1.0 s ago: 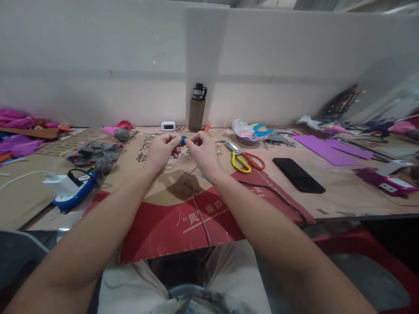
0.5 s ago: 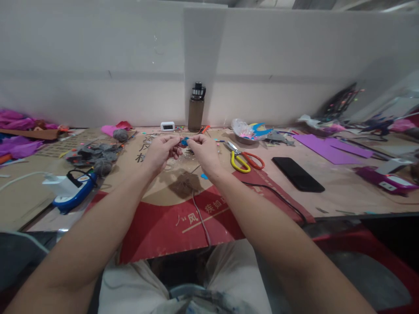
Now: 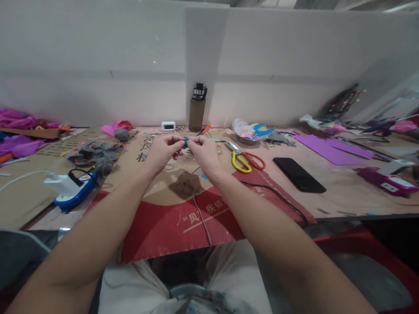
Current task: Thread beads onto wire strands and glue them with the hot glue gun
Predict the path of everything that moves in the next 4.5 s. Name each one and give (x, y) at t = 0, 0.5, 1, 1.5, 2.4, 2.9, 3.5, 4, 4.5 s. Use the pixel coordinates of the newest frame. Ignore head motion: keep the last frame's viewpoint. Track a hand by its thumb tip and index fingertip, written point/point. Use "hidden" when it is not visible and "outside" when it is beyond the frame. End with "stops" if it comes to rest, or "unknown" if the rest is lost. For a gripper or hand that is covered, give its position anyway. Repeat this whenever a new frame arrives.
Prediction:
small blue piece on grey string: (185, 142) (184, 145) (185, 143) (187, 143) (185, 144) (170, 138) (156, 131) (143, 125) (158, 130)
blue hot glue gun: hidden hidden hidden hidden hidden (213, 153) (213, 153) (207, 143) (203, 136)
left hand: (186, 143)/(187, 144) (184, 142)/(184, 147) (173, 142)/(173, 146) (172, 138)/(174, 141) (186, 144)/(187, 146) (169, 138)/(170, 139) unknown
right hand: (189, 142)/(189, 145) (188, 143)/(188, 147) (190, 140)/(190, 144) (191, 141)/(191, 145) (189, 142)/(189, 146) (183, 147)/(183, 153) (174, 151)/(171, 157) unknown

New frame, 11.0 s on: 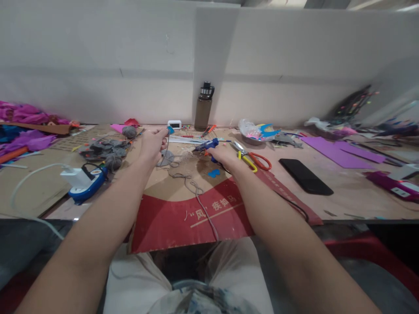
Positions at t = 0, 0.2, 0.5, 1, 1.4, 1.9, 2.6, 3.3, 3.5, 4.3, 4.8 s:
small blue piece on grey string: (171, 130) (174, 131) (168, 129) (168, 130) (179, 129) (183, 135) (190, 142) (193, 143) (192, 142) (191, 144) (189, 142)
left hand: (170, 130)/(166, 134) (174, 132)/(170, 135) (168, 130)/(167, 133) (167, 129)/(165, 132) (174, 131)/(176, 131) (182, 135)/(182, 137) (189, 141)/(189, 145) (194, 141)/(194, 141) (192, 142)/(195, 141) (192, 142)/(192, 144) (190, 138)/(188, 141)

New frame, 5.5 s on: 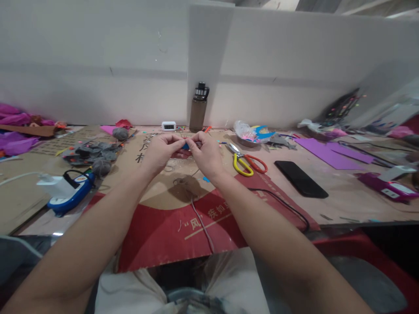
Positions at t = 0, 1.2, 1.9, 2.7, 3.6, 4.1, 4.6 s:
small blue piece on grey string: (185, 146) (183, 142) (183, 141) (188, 143) (194, 141) (190, 144) (182, 156)
left hand: (187, 141)/(186, 145) (183, 139)/(181, 142) (184, 138)/(182, 140) (184, 139)/(184, 141) (168, 143)/(166, 146) (177, 147)/(174, 156) (182, 149)/(182, 152)
right hand: (188, 139)/(191, 146) (185, 140)/(190, 146) (186, 138)/(187, 139) (192, 141)/(191, 143) (197, 140)/(202, 143) (193, 142)/(197, 146) unknown

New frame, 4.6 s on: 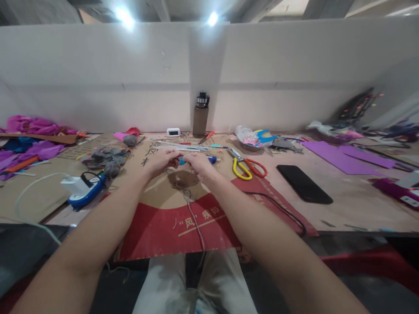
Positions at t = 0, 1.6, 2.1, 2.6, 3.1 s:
small blue piece on grey string: (181, 160) (159, 167) (110, 152) (149, 150) (181, 166)
left hand: (181, 154)/(182, 157) (172, 154)/(174, 157) unknown

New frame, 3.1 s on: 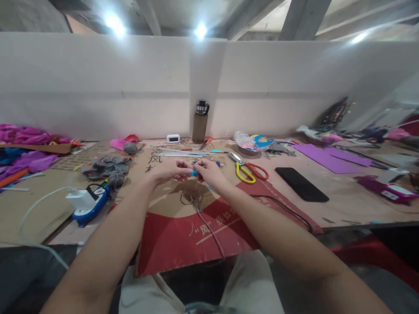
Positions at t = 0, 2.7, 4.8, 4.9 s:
small blue piece on grey string: (194, 173) (181, 184) stops
blue hot glue gun: (219, 164) (219, 164) (217, 141) (214, 143)
grey crescent felt ornament: hidden (148, 132) (168, 151) (168, 151)
left hand: (194, 171)/(191, 172) (193, 169)/(184, 176) (176, 144)/(173, 147) (177, 144)/(173, 148)
right hand: (194, 165)/(196, 168) (152, 117)/(153, 120) (213, 153)/(208, 150) (210, 153)/(208, 152)

